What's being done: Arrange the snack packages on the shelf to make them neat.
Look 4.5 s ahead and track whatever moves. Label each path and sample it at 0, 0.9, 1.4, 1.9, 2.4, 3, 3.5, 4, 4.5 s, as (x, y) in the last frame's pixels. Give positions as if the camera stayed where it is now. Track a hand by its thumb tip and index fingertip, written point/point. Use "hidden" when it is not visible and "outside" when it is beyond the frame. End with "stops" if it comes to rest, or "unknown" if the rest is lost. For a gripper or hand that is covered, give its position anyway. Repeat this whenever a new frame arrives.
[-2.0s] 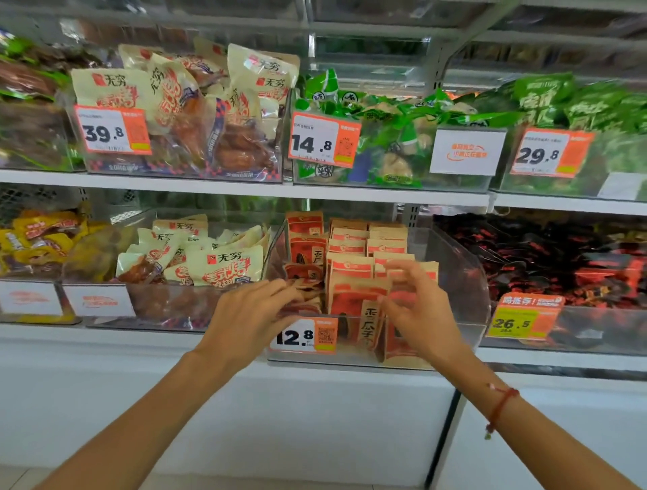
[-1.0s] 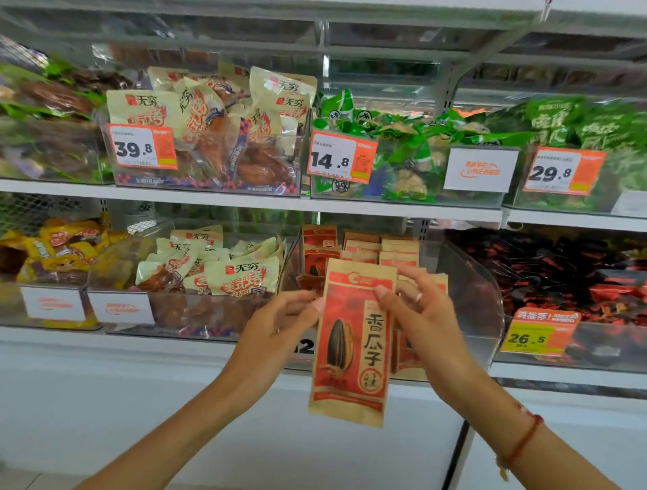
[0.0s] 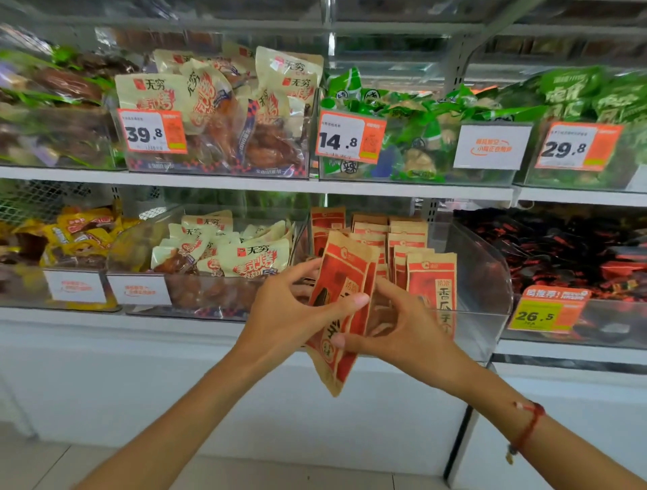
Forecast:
red and tan sunflower seed packet: (342, 308) (351, 338) (330, 288) (327, 282) (316, 270) (329, 263) (335, 278) (351, 321) (320, 273)
left hand: (372, 296)/(339, 255) (364, 318)/(367, 297) (329, 271)/(329, 257) (345, 279)/(326, 251) (341, 268)/(310, 250) (329, 277)/(321, 268) (333, 258)/(341, 261) (359, 306)/(358, 289) (312, 253)/(322, 253)
right hand: (333, 338)/(339, 284) (369, 283)/(351, 284) (346, 296)/(338, 284) (345, 296)/(340, 273) (332, 308)/(341, 278) (326, 317)/(347, 254) (337, 333)/(331, 287) (369, 267)/(358, 260) (338, 303)/(331, 273)

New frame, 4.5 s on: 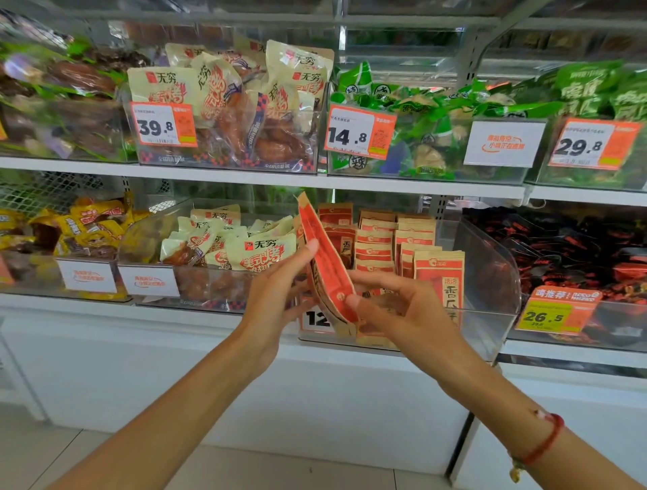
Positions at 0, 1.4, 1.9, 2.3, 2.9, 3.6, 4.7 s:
red and tan sunflower seed packet: (327, 266) (347, 265) (346, 265) (346, 258) (375, 254) (383, 246) (373, 262)
left hand: (319, 246)/(329, 247) (342, 242)/(353, 250) (326, 261)/(338, 245) (333, 268)/(350, 254) (360, 264)/(358, 232) (335, 281)/(338, 287) (336, 281)/(338, 289)
right hand: (345, 296)/(338, 266) (362, 289)/(360, 253) (364, 268)/(371, 239) (355, 286)/(366, 247) (403, 245)/(401, 222) (390, 210)/(379, 206) (374, 226)/(367, 221)

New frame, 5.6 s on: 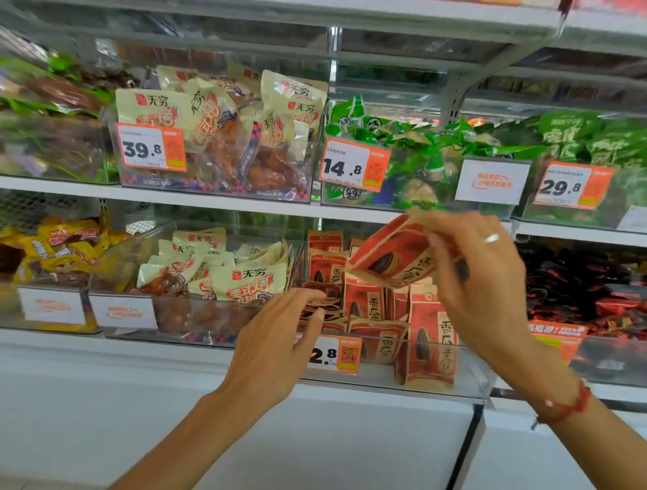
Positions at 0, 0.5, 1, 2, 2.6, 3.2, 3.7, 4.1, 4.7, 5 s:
red and tan sunflower seed packet: (402, 253) (363, 389) (372, 378) (357, 345) (369, 377) (335, 311) (365, 307) (360, 301) (375, 366) (379, 367)
left hand: (323, 308)/(330, 291) (359, 363)/(364, 351) (364, 353)/(366, 343) (389, 331)/(342, 299) (389, 360)/(381, 324) (353, 294)/(320, 274) (360, 324)/(347, 305) (378, 307)/(357, 292) (388, 366)/(379, 329) (394, 362)/(384, 332)
right hand: (430, 236)/(414, 219) (374, 336)/(364, 328) (398, 323)/(392, 325) (350, 376)/(373, 340) (393, 325)/(379, 324) (357, 351)/(352, 317) (398, 320)/(398, 301) (363, 370)/(375, 298) (397, 317)/(381, 301) (400, 314)/(381, 303)

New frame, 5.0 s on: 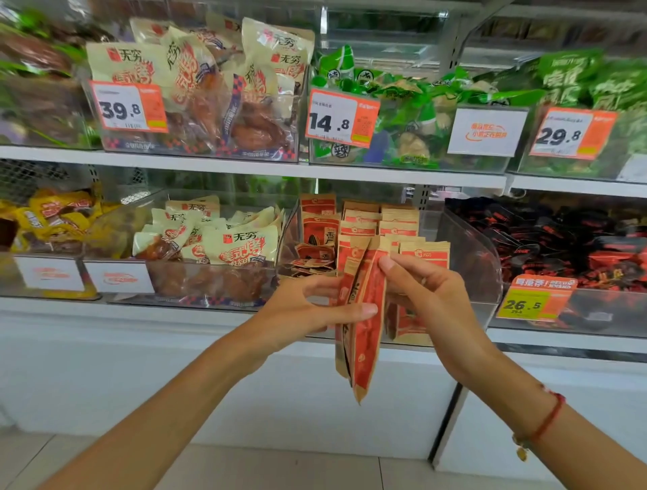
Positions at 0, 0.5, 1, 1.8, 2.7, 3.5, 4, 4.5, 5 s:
red and tan sunflower seed packet: (362, 315) (330, 260) (340, 256) (354, 263) (403, 200) (359, 258) (351, 249) (356, 250) (355, 240)
left hand: (375, 308)/(368, 283) (341, 257)/(307, 243) (325, 264)/(311, 244) (325, 252)/(332, 226) (309, 266)/(318, 246) (311, 273)/(316, 282) stops
right hand: (382, 263)/(365, 255) (351, 280)/(352, 260) (371, 266)/(366, 250) (384, 259)/(375, 241) (433, 171)/(426, 164) (361, 237)/(350, 237) (360, 263)/(355, 270) (365, 248)/(365, 234) (358, 239)/(360, 241)

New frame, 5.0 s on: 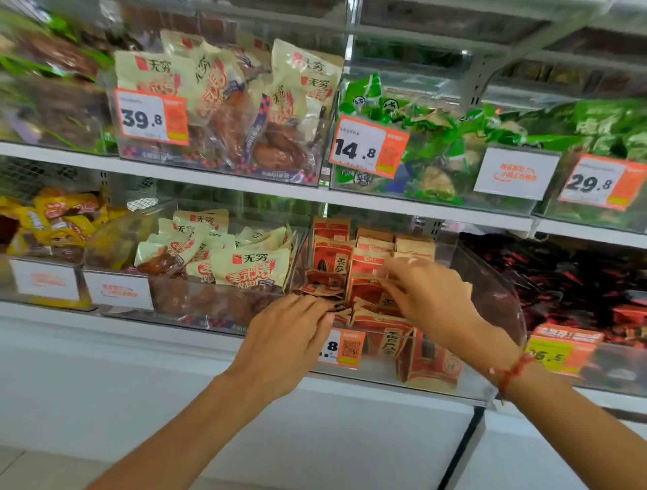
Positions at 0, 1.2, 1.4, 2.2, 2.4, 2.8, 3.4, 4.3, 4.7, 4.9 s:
red and tan sunflower seed packet: (374, 297) (370, 324) (375, 327) (376, 334) (345, 285) (339, 281) (362, 295) (352, 298) (363, 350) (367, 346)
left hand: (330, 311)/(330, 317) (363, 310)/(352, 302) (387, 330)/(353, 285) (384, 346)/(386, 323) (351, 295)/(355, 288) (363, 302)/(334, 260) (346, 294)/(358, 295) (354, 289)/(372, 301) (379, 347)/(384, 312) (382, 349)/(386, 317)
right hand: (378, 274)/(380, 275) (399, 300)/(386, 299) (400, 296)/(398, 294) (388, 306)/(374, 289) (370, 326)/(361, 297) (365, 323)/(357, 302) (402, 303)/(392, 287) (351, 352)/(356, 304) (387, 303)/(370, 286) (391, 302)/(374, 291)

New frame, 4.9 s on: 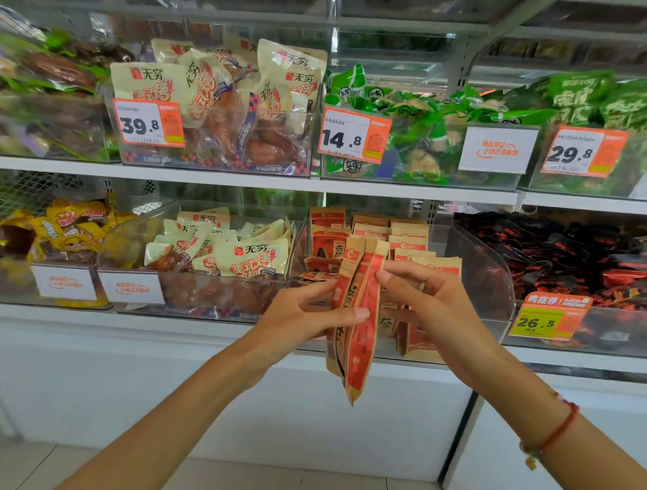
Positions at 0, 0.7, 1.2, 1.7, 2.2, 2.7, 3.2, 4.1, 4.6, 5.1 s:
red and tan sunflower seed packet: (357, 315) (321, 269) (338, 274) (344, 259) (359, 283) (379, 278) (421, 200) (362, 253) (364, 256) (365, 247)
left hand: (369, 315)/(372, 288) (339, 260)/(318, 249) (327, 269)/(320, 248) (333, 242)/(346, 244) (339, 272)/(338, 249) (355, 286)/(354, 257) (321, 261)/(321, 239) (330, 291)/(330, 297) (333, 288)/(332, 289) (332, 290)/(333, 292)
right hand: (377, 274)/(362, 267) (332, 303)/(336, 273) (363, 291)/(356, 280) (362, 291)/(361, 256) (377, 263)/(386, 237) (398, 265)/(410, 231) (445, 172)/(446, 167) (374, 261)/(356, 253) (372, 245)/(371, 224) (369, 257)/(364, 260)

